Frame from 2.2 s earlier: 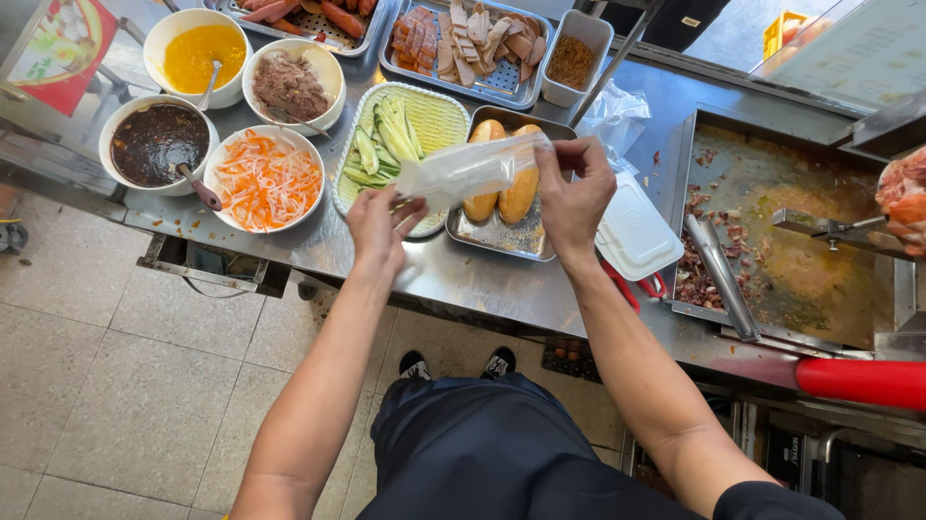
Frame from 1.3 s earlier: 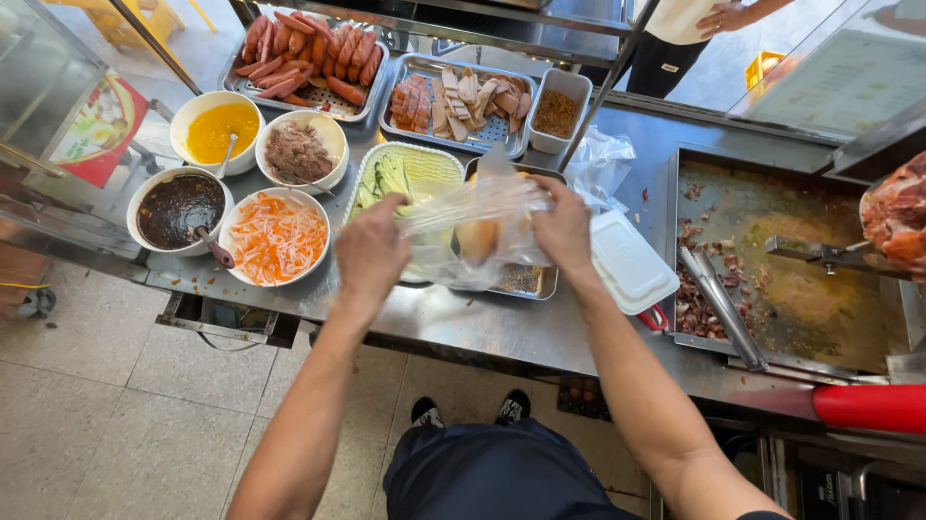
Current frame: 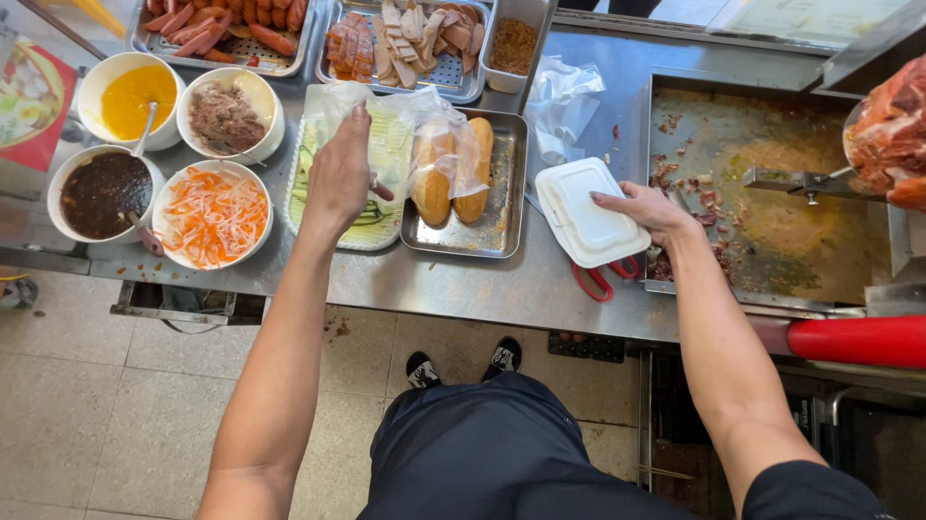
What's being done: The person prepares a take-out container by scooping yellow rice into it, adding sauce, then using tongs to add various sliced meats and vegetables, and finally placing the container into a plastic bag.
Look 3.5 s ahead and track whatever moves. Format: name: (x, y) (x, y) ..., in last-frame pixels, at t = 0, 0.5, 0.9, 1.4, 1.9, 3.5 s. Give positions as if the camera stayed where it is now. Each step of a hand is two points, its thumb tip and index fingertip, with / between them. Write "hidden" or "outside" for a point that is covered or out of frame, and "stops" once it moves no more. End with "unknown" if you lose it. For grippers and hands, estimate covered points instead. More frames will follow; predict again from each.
clear plastic carrier bag: (394, 130) (357, 137) (473, 167) (607, 225) (601, 210) (651, 205)
white foam take-out container: (590, 211) (417, 175) (476, 137) (621, 209) (587, 196) (647, 195)
left hand: (357, 111)/(364, 103) (390, 240)/(384, 159) (421, 282)/(420, 214) (561, 189)/(558, 152) (558, 187)/(545, 156) outside
right hand: (596, 198)/(598, 199) (447, 152)/(416, 157) (486, 182)/(478, 167) (612, 233)/(610, 225) (597, 211)/(592, 203) outside

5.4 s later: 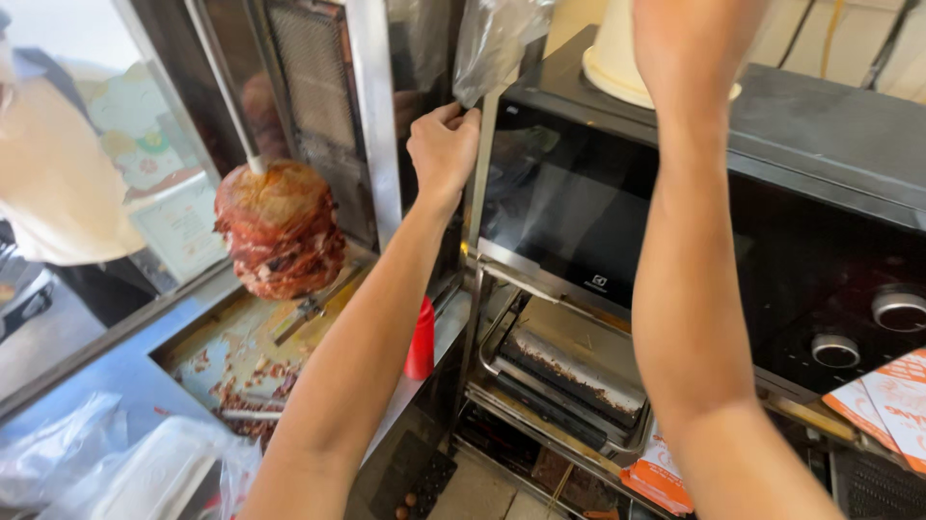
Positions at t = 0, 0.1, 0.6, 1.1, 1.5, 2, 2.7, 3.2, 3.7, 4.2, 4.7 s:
clear plastic carrier bag: (152, 474) (152, 474) (152, 474) (152, 474) (152, 474) (156, 487) (171, 445) (163, 460) (138, 485) (125, 496) (57, 380)
white foam take-out container: (162, 471) (162, 471) (162, 471) (162, 471) (162, 471) (162, 471) (146, 476) (130, 498) outside outside (21, 426)
white plastic spoon: hidden (595, 75) (237, 458) outside outside hidden hidden hidden hidden hidden hidden
white plastic spoon: hidden (598, 72) (236, 454) outside outside outside outside outside hidden hidden hidden
left hand: (473, 110)/(461, 107) (468, 150)/(458, 143) (246, 479)/(256, 461) outside outside outside (45, 469)/(44, 445) (109, 432)/(121, 427) outside outside outside
right hand: outside (611, 90)/(617, 89) (289, 478)/(287, 472) outside outside (142, 514)/(156, 506) (105, 412)/(108, 351) (91, 448)/(62, 422) (5, 485)/outside outside outside

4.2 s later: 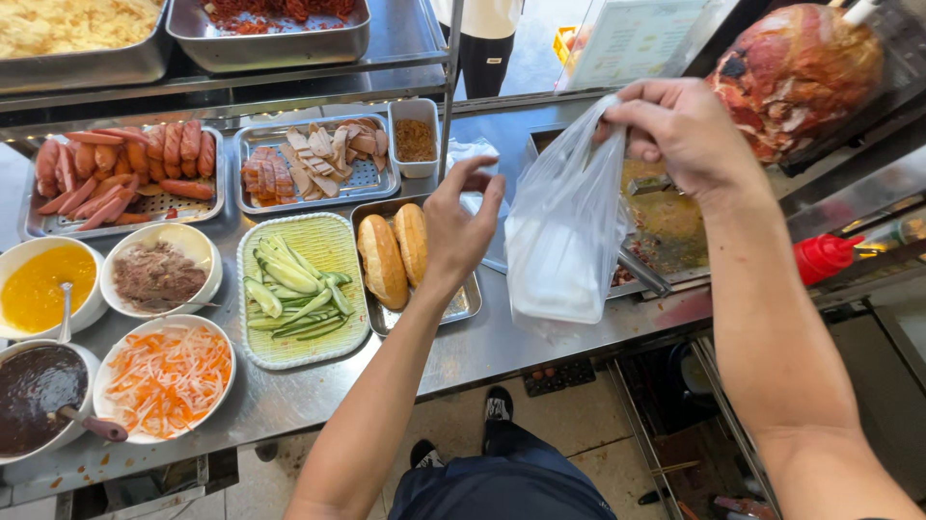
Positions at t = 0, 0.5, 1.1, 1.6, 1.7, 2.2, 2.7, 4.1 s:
clear plastic carrier bag: (567, 231) (530, 101) (502, 41) (508, 31) (512, 34) (509, 28) (511, 17) hidden
white foam take-out container: (558, 272) (527, 124) (503, 66) (507, 57) (511, 60) (509, 56) (515, 35) hidden
left hand: (499, 184)/(491, 163) (455, 143)/(438, 110) outside outside outside outside outside (376, 304)/(366, 260)
right hand: (616, 108)/(607, 113) outside/(564, 0) outside outside outside outside outside (389, 270)/(356, 260)

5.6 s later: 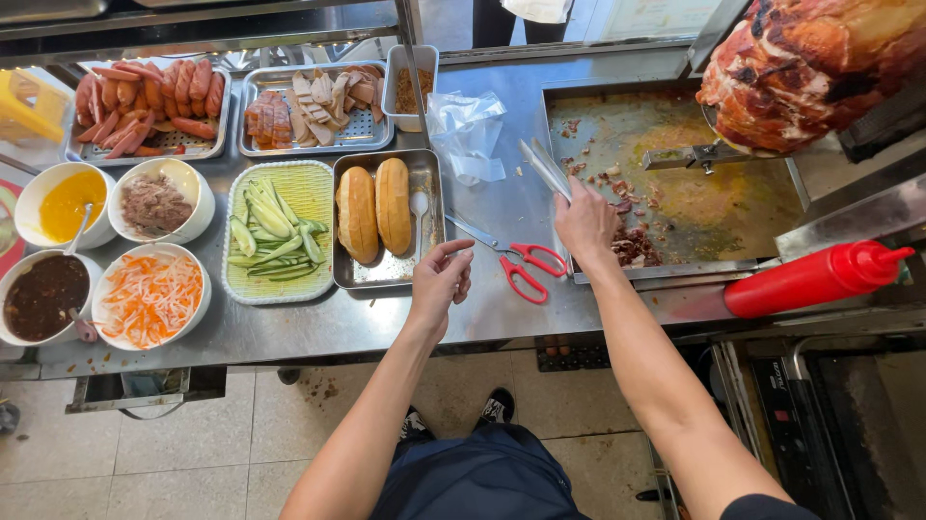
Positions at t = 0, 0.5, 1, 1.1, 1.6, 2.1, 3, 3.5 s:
metal tongs: (556, 179) (628, 211) (646, 259) (648, 252) (470, 260) (244, 254) (444, 224) (608, 247)
left hand: (467, 254)/(471, 247) (488, 251)/(489, 246) (520, 278)/(518, 258) (504, 279)/(503, 262) (380, 297)/(381, 282) (219, 330)/(231, 320) (267, 287)/(287, 290) (398, 237)/(380, 227)
right hand: (556, 193)/(571, 176) (637, 236)/(649, 219) (656, 290)/(669, 264) (655, 279)/(672, 254) (491, 287)/(497, 257) (258, 274)/(262, 246) (436, 264)/(461, 251) (602, 280)/(622, 275)

